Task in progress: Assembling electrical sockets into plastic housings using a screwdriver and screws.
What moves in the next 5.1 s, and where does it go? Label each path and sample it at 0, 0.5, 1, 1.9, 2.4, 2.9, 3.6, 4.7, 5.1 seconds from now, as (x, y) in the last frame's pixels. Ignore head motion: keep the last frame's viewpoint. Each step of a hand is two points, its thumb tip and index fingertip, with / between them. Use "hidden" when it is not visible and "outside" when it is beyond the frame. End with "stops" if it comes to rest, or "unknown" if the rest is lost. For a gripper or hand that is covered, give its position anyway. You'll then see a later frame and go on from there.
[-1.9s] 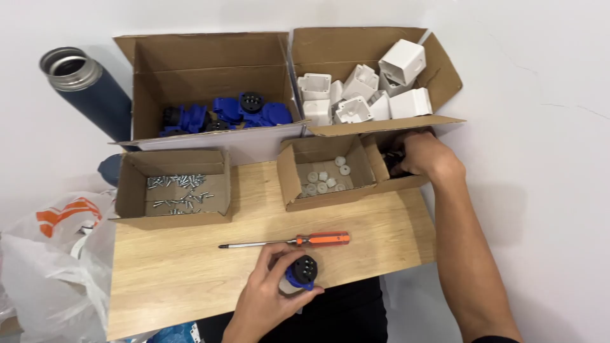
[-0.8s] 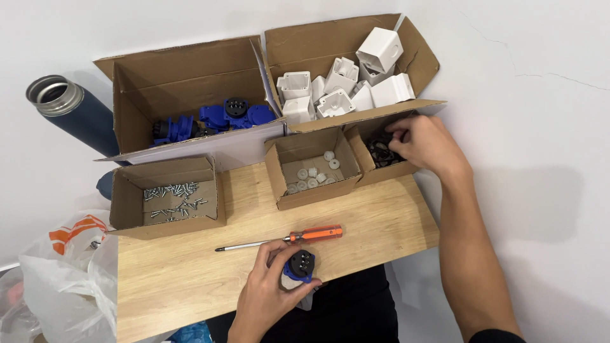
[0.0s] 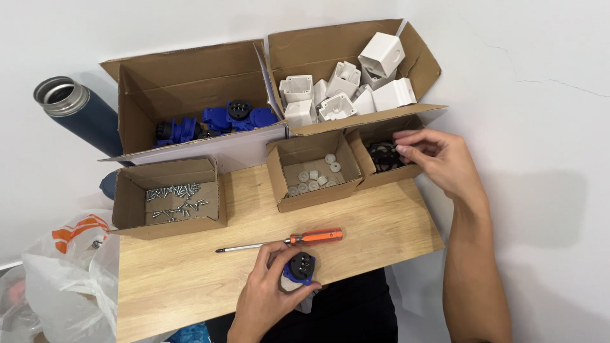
black rubber gasket: hidden (388, 187) (336, 259) (305, 269) (305, 269) (305, 271) (306, 273) (301, 277) (300, 277)
left hand: (320, 284)/(302, 251) (321, 283)/(295, 249) (309, 295)/(290, 255) (315, 294)/(291, 252) (316, 295)/(291, 253) (319, 301)/(299, 264) (307, 297)/(297, 280) (302, 298)/(289, 291) (301, 297)/(287, 281)
right hand: (399, 149)/(398, 147) (397, 195)/(404, 179) (349, 257)/(357, 244) (323, 275)/(314, 275) (327, 276)/(316, 280) (325, 282)/(314, 283) (324, 283)/(317, 282) (320, 289)/(313, 288) (317, 288)/(312, 287)

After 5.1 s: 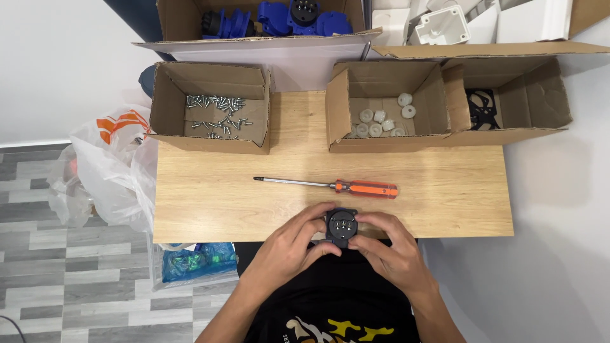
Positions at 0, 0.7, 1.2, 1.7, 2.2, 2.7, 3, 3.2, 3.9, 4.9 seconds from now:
blue socket with black terminal core: (341, 227) (344, 231) (353, 224) (354, 225) (356, 222) (333, 214) (322, 206) (319, 205) (308, 202) (329, 221)
black rubber gasket: (341, 228) (345, 233) (353, 226) (355, 228) (357, 223) (334, 216) (323, 207) (320, 205) (309, 202) hidden
white plastic housing: hidden outside outside outside outside outside outside outside (412, 178) (339, 225)
left hand: (340, 250)/(328, 230) (346, 253)/(333, 226) (356, 242)/(350, 215) (350, 220)/(352, 214) (368, 256)/(366, 202) (340, 234)/(341, 193) (328, 226)/(326, 181) (326, 222)/(324, 180) (291, 211)/(300, 178) (339, 243)/(333, 210)
right hand: (356, 243)/(351, 240) (376, 226)/(370, 214) (369, 218)/(367, 209) (368, 218)/(367, 213) (373, 214)/(373, 207) (396, 185)/(396, 187) outside outside (448, 180)/(432, 155) (341, 239)/(337, 197)

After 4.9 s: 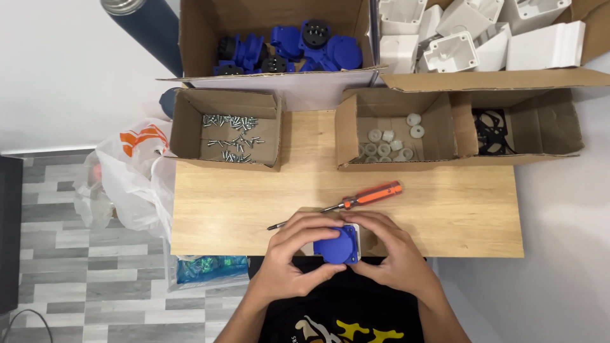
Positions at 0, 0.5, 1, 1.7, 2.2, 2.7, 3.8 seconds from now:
left hand: (345, 266)/(340, 234) (349, 257)/(347, 228) (352, 261)/(350, 227) (356, 267)/(352, 234) (350, 262)/(349, 233) (252, 129)/(253, 127) (247, 136)/(251, 131)
right hand: (348, 258)/(345, 217) (347, 256)/(347, 215) (346, 258)/(347, 215) (347, 259)/(348, 218) (350, 253)/(350, 215) (344, 259)/(346, 215) (362, 214)/(359, 193)

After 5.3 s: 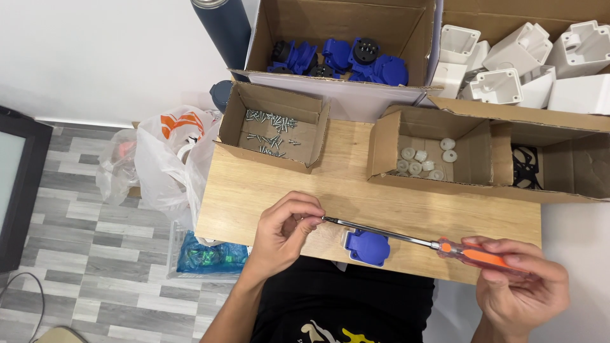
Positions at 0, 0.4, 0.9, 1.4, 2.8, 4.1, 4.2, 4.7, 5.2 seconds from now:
orange-handled screwdriver: (437, 246) (429, 254) (494, 278) (517, 300) (450, 277) (449, 281) (448, 280) (451, 279) (446, 279)
small silver screw: (319, 218) (316, 220) (348, 244) (378, 264) (386, 249) stops
left hand: (320, 217)/(323, 216) (316, 220)/(321, 217) (351, 266)/(359, 225) (374, 259)/(387, 233) (394, 257)/(400, 225) stops
right hand: (491, 271)/(513, 261) (469, 283)/(493, 280) (587, 320)/(594, 285) outside outside/(536, 296) outside/(549, 292) (589, 314)/(518, 277) (469, 339)/(567, 317) (497, 342)/(520, 281)

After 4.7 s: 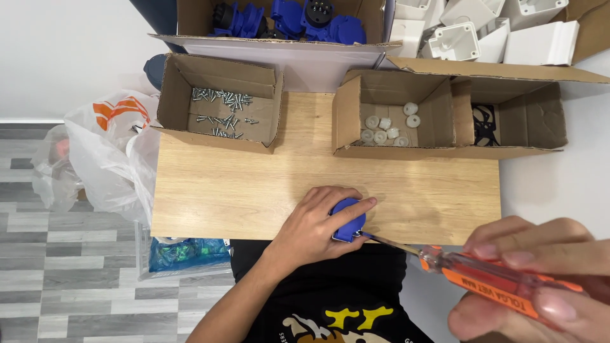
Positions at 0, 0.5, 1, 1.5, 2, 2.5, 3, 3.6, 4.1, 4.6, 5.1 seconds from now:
orange-handled screwdriver: (426, 257) (421, 256) (413, 251) (411, 248) (409, 254) (410, 253) (409, 253) (406, 252) (409, 252) (407, 249) (406, 254)
right hand: (447, 313)/(542, 287) (474, 312)/(493, 252) (496, 274)/(458, 247) (485, 277)/(458, 231) (496, 296)/(467, 253) (427, 309)/(489, 254) (455, 314)/(485, 256) (504, 287)/(454, 258) (522, 275)/(451, 253) (483, 281)/(452, 226) (466, 301)/(463, 267)

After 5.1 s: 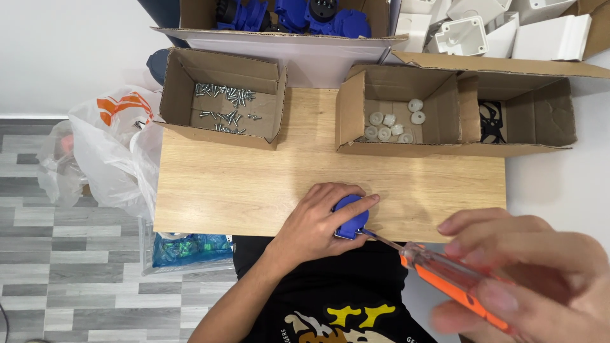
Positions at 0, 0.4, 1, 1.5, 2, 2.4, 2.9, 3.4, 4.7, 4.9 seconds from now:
orange-handled screwdriver: (407, 253) (407, 252) (406, 251) (406, 256) (401, 259) (401, 258) (393, 256) (397, 252) (466, 218) (475, 230)
left hand: (370, 231)/(375, 197) (371, 232)/(376, 197) (372, 233)/(376, 198) (373, 234)/(375, 198) (370, 233)/(375, 199) (372, 233)/(375, 199) (371, 234)/(376, 202) (366, 236)/(377, 207) (246, 111)/(258, 114) (250, 108)/(255, 99)
right hand: (468, 302)/(466, 267) (451, 300)/(472, 276) (485, 287)/(445, 256) (483, 283)/(422, 249) (427, 329)/(448, 269) (475, 313)/(407, 269) (439, 320)/(425, 262) (469, 302)/(418, 258) (507, 215)/(491, 205) (504, 220)/(483, 209)

